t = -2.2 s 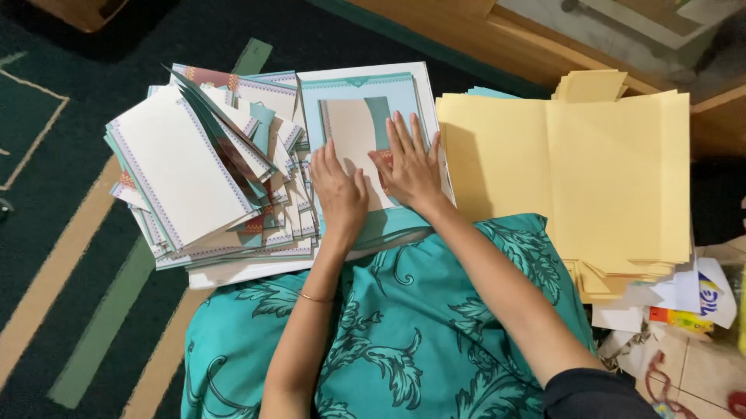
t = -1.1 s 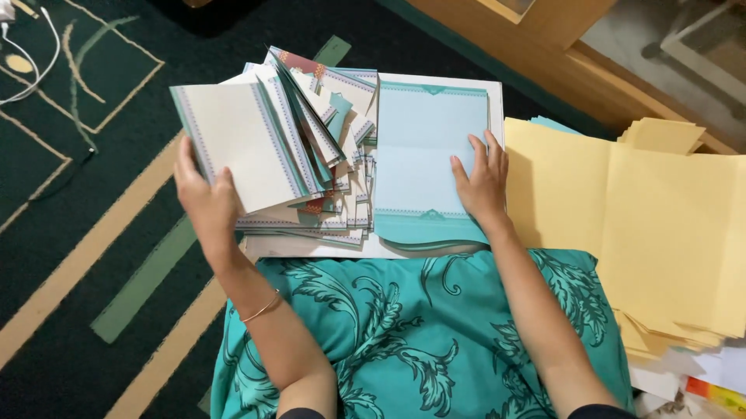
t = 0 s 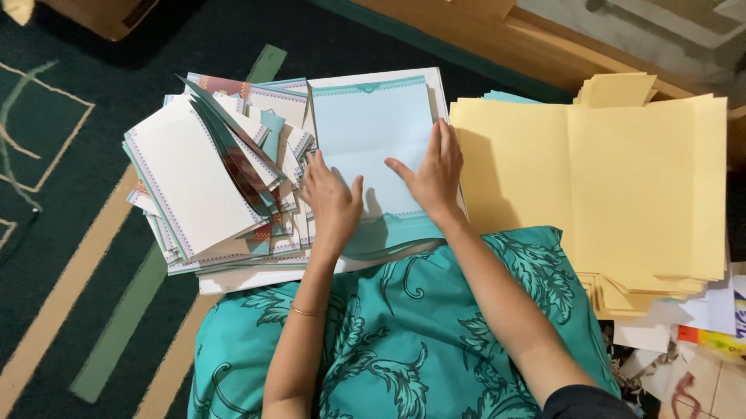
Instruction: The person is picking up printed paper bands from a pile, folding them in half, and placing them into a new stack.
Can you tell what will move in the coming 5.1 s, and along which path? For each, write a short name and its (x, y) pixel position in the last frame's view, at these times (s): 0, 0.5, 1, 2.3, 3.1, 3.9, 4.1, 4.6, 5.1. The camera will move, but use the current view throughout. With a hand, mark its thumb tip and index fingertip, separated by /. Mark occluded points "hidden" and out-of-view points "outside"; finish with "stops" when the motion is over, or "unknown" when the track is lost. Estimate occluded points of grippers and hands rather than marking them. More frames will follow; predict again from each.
white and teal printed paper card: (375, 163) (379, 152) (393, 190) (377, 200) (400, 204) (379, 164) stops
left hand: (360, 181)/(316, 152) (360, 187)/(320, 147) (352, 169)/(354, 148) (376, 184)/(356, 153) (374, 185)/(363, 164) (357, 187)/(337, 150) (365, 193)/(332, 152) (406, 196)/(398, 166) (405, 195)/(400, 167)
right hand: (384, 159)/(433, 123) (409, 137)/(438, 113) (435, 157)/(420, 160) (377, 169)/(409, 141) (441, 123)/(453, 115) (432, 127)/(411, 113) (378, 153)/(393, 130) (374, 142)/(393, 119) (382, 136)/(398, 105)

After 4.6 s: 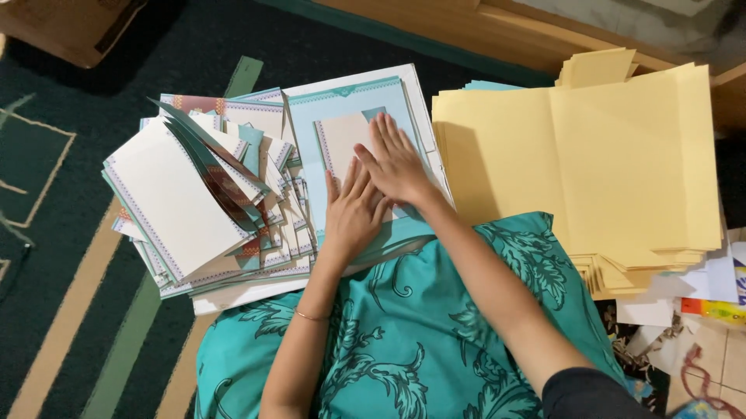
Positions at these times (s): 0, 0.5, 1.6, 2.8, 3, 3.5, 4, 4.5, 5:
white and teal printed paper card: (357, 163) (360, 167) (358, 168) (171, 202) stops
white and teal printed paper card: (347, 99) (347, 99) (347, 99) (347, 99) (347, 99) (355, 175) (356, 167) (365, 163) (375, 175)
left hand: (392, 198)/(382, 167) (391, 197)/(384, 168) (347, 193)/(321, 161) (154, 225)/(97, 221) (232, 183)/(195, 161) (348, 198)/(301, 167) (341, 203)/(312, 158) (340, 206)/(308, 161) (337, 201)/(319, 169)
right hand: (354, 147)/(372, 122) (361, 140)/(376, 107) (372, 173)/(389, 133) (372, 174)/(412, 132) (371, 177)/(426, 131) (381, 172)/(420, 132) (382, 171)/(420, 132) (378, 162)/(425, 108) (375, 156)/(389, 111)

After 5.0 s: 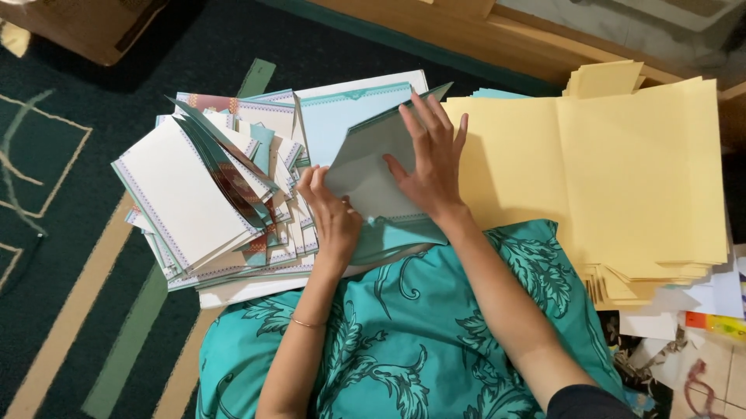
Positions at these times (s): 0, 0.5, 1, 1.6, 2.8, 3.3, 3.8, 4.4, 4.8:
white and teal printed paper card: (382, 169) (379, 171) (375, 185) (375, 193) (388, 201) (366, 150) (369, 156) (372, 160) (370, 164)
white and teal printed paper card: (332, 116) (374, 110) (360, 97) stops
left hand: (343, 199)/(326, 166) (343, 201)/(312, 152) (306, 179)/(308, 149) (361, 191)/(359, 159) (349, 193)/(349, 186) (343, 183)/(326, 152) (370, 195)/(355, 156) (395, 201)/(391, 169) (393, 201)/(390, 171)
right hand: (381, 154)/(397, 109) (385, 162)/(389, 162) (372, 207)/(377, 209) (344, 196)/(353, 158) (430, 116)/(426, 113) (447, 112)/(427, 111) (364, 160)/(387, 140) (366, 123)/(386, 100) (374, 149)/(397, 117)

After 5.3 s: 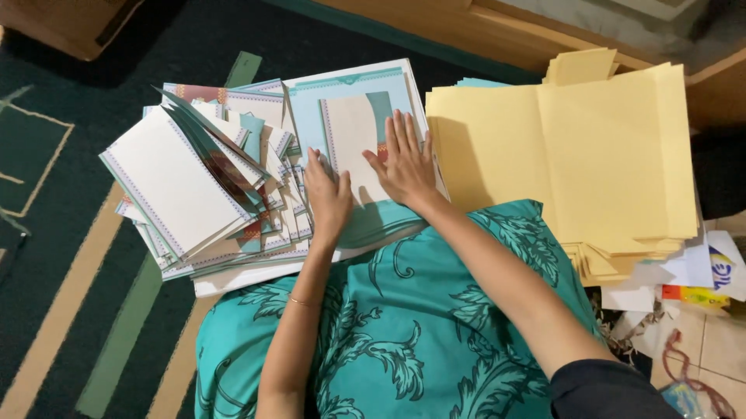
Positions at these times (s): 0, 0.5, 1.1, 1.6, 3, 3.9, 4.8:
white and teal printed paper card: (359, 151) (326, 122) (162, 186) (177, 182) stops
white and teal printed paper card: (350, 85) (350, 85) (350, 85) (350, 85) (380, 182) (365, 187) (380, 187)
left hand: (348, 176)/(309, 148) (303, 161)/(293, 148) (144, 226)/(127, 217) (190, 175)/(125, 174) (346, 165)/(338, 139) (365, 184)/(354, 156) (380, 185)/(352, 145)
right hand: (364, 151)/(387, 119) (408, 130)/(420, 107) (382, 149)/(399, 119) (363, 162)/(422, 114) (415, 142)/(403, 142) (350, 171)/(369, 141) (377, 145)/(408, 122)

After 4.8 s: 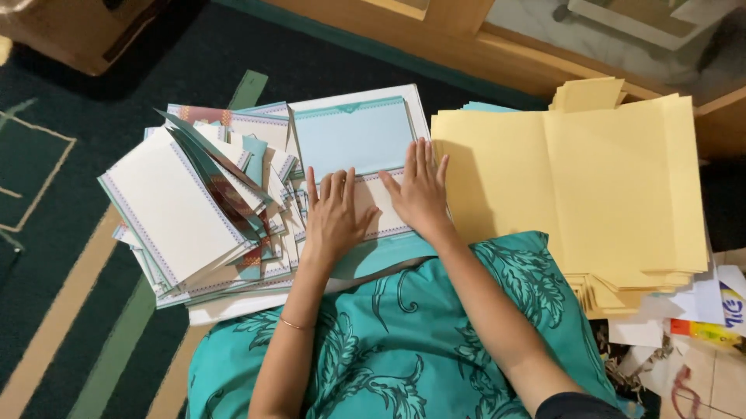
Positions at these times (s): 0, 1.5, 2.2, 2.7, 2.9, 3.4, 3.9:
white and teal printed paper card: (380, 212) (345, 171) stops
left hand: (380, 210)/(353, 169) (386, 206)/(373, 174) (388, 205)/(371, 177) (357, 182)/(337, 155) (349, 157)/(315, 134) (366, 209)/(323, 194) (339, 208)/(328, 178)
right hand: (378, 171)/(410, 145) (367, 168)/(365, 152) (350, 164)/(364, 127) (359, 194)/(371, 154) (358, 195)/(373, 156) (355, 188)/(372, 152) (363, 176)/(370, 147)

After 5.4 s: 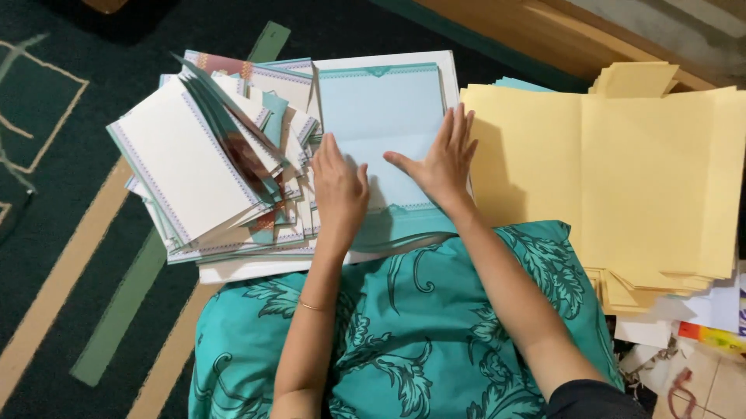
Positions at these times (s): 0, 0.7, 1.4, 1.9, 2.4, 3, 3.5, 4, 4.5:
white and teal printed paper card: (382, 154) (390, 141) (402, 183) (391, 185) (389, 183) (393, 187) (405, 179) (383, 148) (375, 145)
left hand: (364, 167)/(330, 135) (350, 181)/(314, 122) (384, 168)/(380, 140) (390, 177)/(386, 145) (386, 176)/(366, 140) (400, 173)/(378, 138) (363, 157)/(364, 148) (359, 166)/(339, 134) (401, 179)/(402, 140)
right hand: (382, 158)/(449, 111) (405, 144)/(462, 101) (440, 146)/(431, 148) (368, 169)/(375, 126) (377, 168)/(406, 129) (403, 148)/(441, 121) (509, 97)/(464, 108) (460, 118)/(424, 121) (396, 150)/(398, 136)

